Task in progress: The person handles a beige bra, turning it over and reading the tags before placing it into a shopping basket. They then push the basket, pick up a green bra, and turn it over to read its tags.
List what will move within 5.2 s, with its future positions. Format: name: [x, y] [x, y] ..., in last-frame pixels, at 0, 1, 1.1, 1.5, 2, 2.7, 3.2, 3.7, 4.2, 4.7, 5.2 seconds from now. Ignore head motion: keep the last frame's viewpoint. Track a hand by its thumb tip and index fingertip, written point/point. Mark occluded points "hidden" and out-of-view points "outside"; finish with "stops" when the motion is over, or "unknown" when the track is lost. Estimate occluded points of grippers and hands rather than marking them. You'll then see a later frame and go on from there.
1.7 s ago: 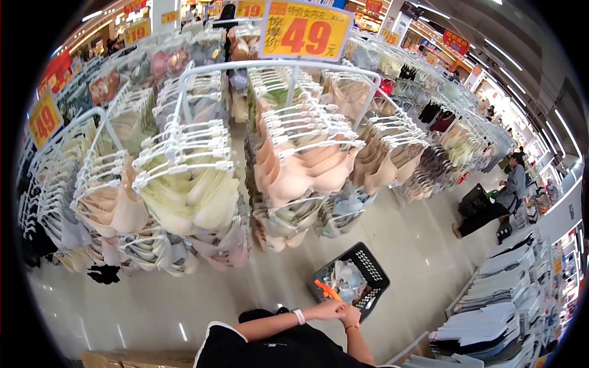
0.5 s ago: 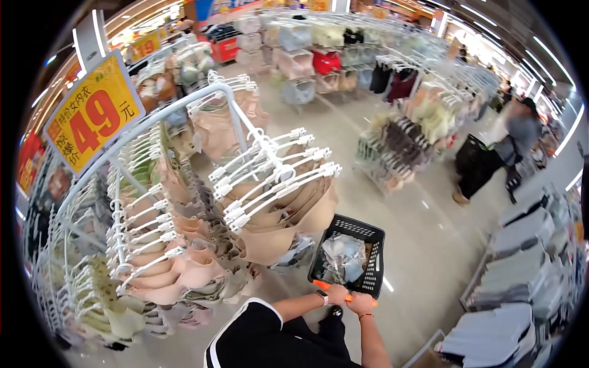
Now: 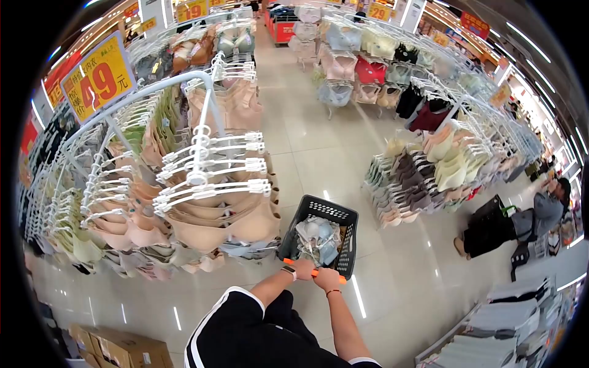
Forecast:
black shopping basket with orange handle: [320, 237] [323, 147] [320, 141] [304, 124] [275, 110] [245, 105] [220, 104] [208, 115] [205, 100] [206, 87] [206, 87]
green lace bra on white hanger: [236, 42] [236, 42] [236, 42] [236, 42] [236, 42] [236, 42] [236, 42] [229, 38] [228, 39] [219, 49] [230, 45]
left hand: [311, 275]/[309, 272] [332, 178]/[330, 179] [332, 170]/[330, 171] [324, 145]/[322, 148] [299, 124]/[298, 127] [266, 114]/[265, 117] [239, 112]/[238, 115] [222, 124]/[221, 126] [213, 105]/[204, 106] [234, 56]/[232, 55] [228, 53]/[230, 54]
right hand: [316, 274]/[320, 276] [335, 176]/[339, 176] [334, 168]/[338, 168] [325, 145]/[328, 143] [300, 122]/[300, 121] [266, 111]/[266, 111] [238, 106]/[237, 107] [240, 42]/[240, 40] [237, 42]/[238, 41] [230, 49]/[230, 48] [236, 50]/[236, 51]

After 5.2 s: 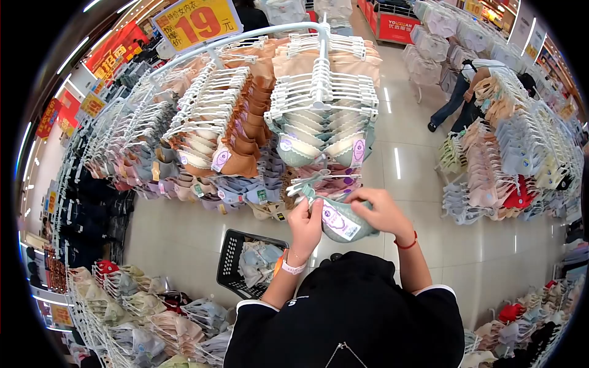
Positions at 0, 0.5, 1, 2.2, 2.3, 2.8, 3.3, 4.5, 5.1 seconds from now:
green lace bra on white hanger: [337, 217] [340, 234] [333, 232] [346, 223] [348, 224] [328, 216] [314, 239] [352, 234] [328, 237]
left hand: [319, 199]/[324, 199] [341, 218]/[335, 197] [336, 218]/[333, 200] [311, 215]/[304, 203] [316, 222]/[314, 218] [292, 214]/[295, 210] [300, 219]/[309, 214] [333, 237]/[324, 228] [311, 223]/[308, 227]
right hand: [353, 205]/[351, 200] [364, 215]/[363, 220] [347, 234]/[350, 217] [365, 202]/[351, 197] [370, 199]/[354, 194] [360, 201]/[354, 200] [314, 238]/[321, 217] [337, 217]/[336, 217] [367, 198]/[348, 199]

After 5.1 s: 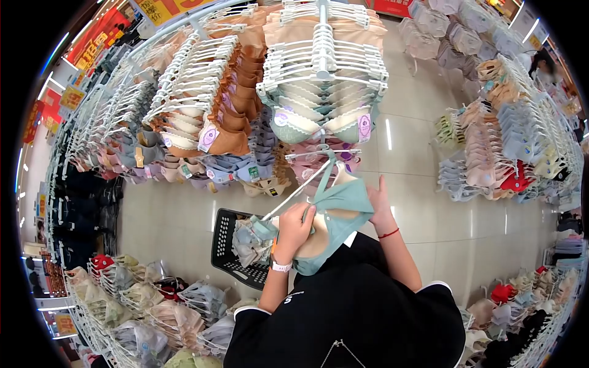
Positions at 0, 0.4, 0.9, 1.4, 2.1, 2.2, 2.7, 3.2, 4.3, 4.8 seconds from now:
green lace bra on white hanger: [329, 219] [331, 215] [335, 209] [338, 218] [330, 219] [328, 220] [336, 214] [324, 212] [344, 200] [328, 204]
left hand: [313, 207]/[309, 211] [312, 206]/[311, 203] [309, 209]/[307, 200] [322, 199]/[326, 196] [322, 205]/[326, 200] [322, 205]/[325, 200] [325, 213]/[326, 206] [321, 209]/[319, 198] [324, 218]/[329, 214] [291, 201]/[300, 199]
right hand: [371, 177]/[350, 178] [353, 194]/[351, 188] [354, 184]/[354, 181] [340, 194]/[339, 189] [325, 201]/[332, 198] [326, 200]/[330, 202] [360, 177]/[346, 185] [328, 199]/[330, 193] [374, 175]/[359, 176] [374, 183]/[365, 184]

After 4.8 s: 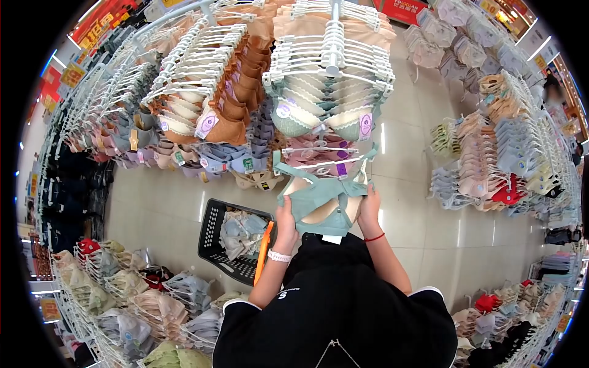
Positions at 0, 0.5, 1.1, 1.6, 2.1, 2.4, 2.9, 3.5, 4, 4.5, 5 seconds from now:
green lace bra on white hanger: [323, 201] [309, 204] [321, 210] [316, 208] [338, 202] [333, 207] [318, 204] [316, 206] [333, 195] [326, 206] [317, 219]
left hand: [286, 195]/[295, 193] [279, 194]/[287, 190] [306, 203]/[313, 198] [308, 196]/[312, 196] [309, 212]/[314, 206] [333, 217]/[331, 209] [311, 203]/[316, 202] [296, 199]/[300, 197] [308, 217]/[314, 228] [292, 206]/[294, 201] [287, 215]/[296, 207]
right hand: [370, 183]/[361, 183] [350, 186]/[356, 180] [317, 199]/[317, 205] [315, 202]/[316, 189] [356, 180]/[344, 180] [344, 182]/[332, 184] [340, 190]/[342, 177] [327, 196]/[322, 193] [339, 188]/[332, 182] [376, 175]/[362, 172] [356, 186]/[359, 193]

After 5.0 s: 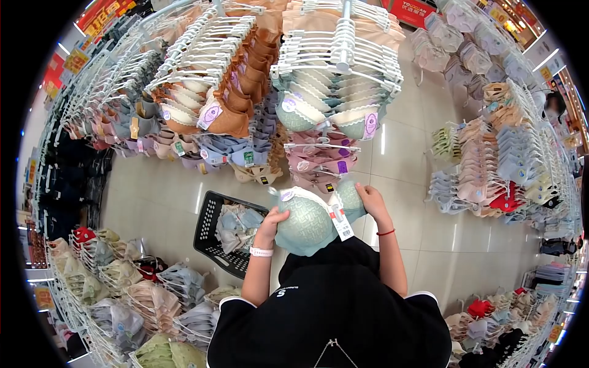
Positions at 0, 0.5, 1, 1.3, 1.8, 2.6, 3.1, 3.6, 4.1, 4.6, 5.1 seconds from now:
green lace bra on white hanger: [318, 215] [309, 210] [308, 210] [311, 211] [312, 209] [311, 210] [309, 200] [320, 204] [332, 206] [340, 200] [313, 206]
left hand: [288, 210]/[297, 202] [305, 214]/[310, 201] [310, 217]/[307, 198] [314, 219]/[312, 203] [316, 222]/[315, 205] [316, 213]/[314, 202] [307, 194]/[306, 183] [323, 198]/[322, 188] [298, 189]/[308, 188] [322, 217]/[318, 202] [298, 192]/[305, 186]
right hand: [358, 184]/[359, 192] [335, 204]/[332, 185] [323, 214]/[324, 196] [327, 207]/[330, 200] [327, 203]/[327, 193] [326, 212]/[330, 191] [322, 206]/[327, 192] [329, 201]/[342, 183] [347, 191]/[350, 189] [372, 180]/[358, 177] [334, 196]/[332, 190]

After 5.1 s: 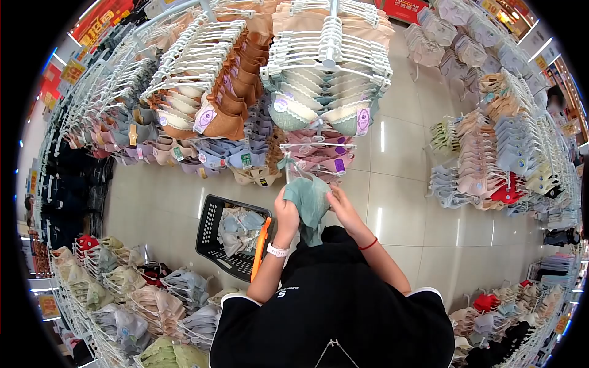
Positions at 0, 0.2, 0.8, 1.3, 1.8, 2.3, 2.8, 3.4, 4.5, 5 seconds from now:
green lace bra on white hanger: [308, 204] [311, 205] [339, 196] [325, 192] [323, 186] [312, 192] [318, 197] [335, 189] [306, 196] [317, 188]
left hand: [293, 191]/[300, 185] [320, 205]/[321, 193] [309, 206]/[310, 202] [287, 194]/[301, 192] [265, 189]/[278, 185] [298, 194]/[298, 188] [269, 192]/[277, 188] [338, 217]/[318, 185] [279, 185]/[301, 176] [278, 190]/[293, 184]
right hand: [329, 193]/[327, 187] [331, 193]/[319, 193] [354, 188]/[343, 186] [358, 186]/[346, 183] [374, 180]/[366, 176] [336, 191]/[335, 178] [359, 183]/[352, 183] [344, 186]/[339, 187] [323, 202]/[318, 204] [330, 193]/[324, 204]

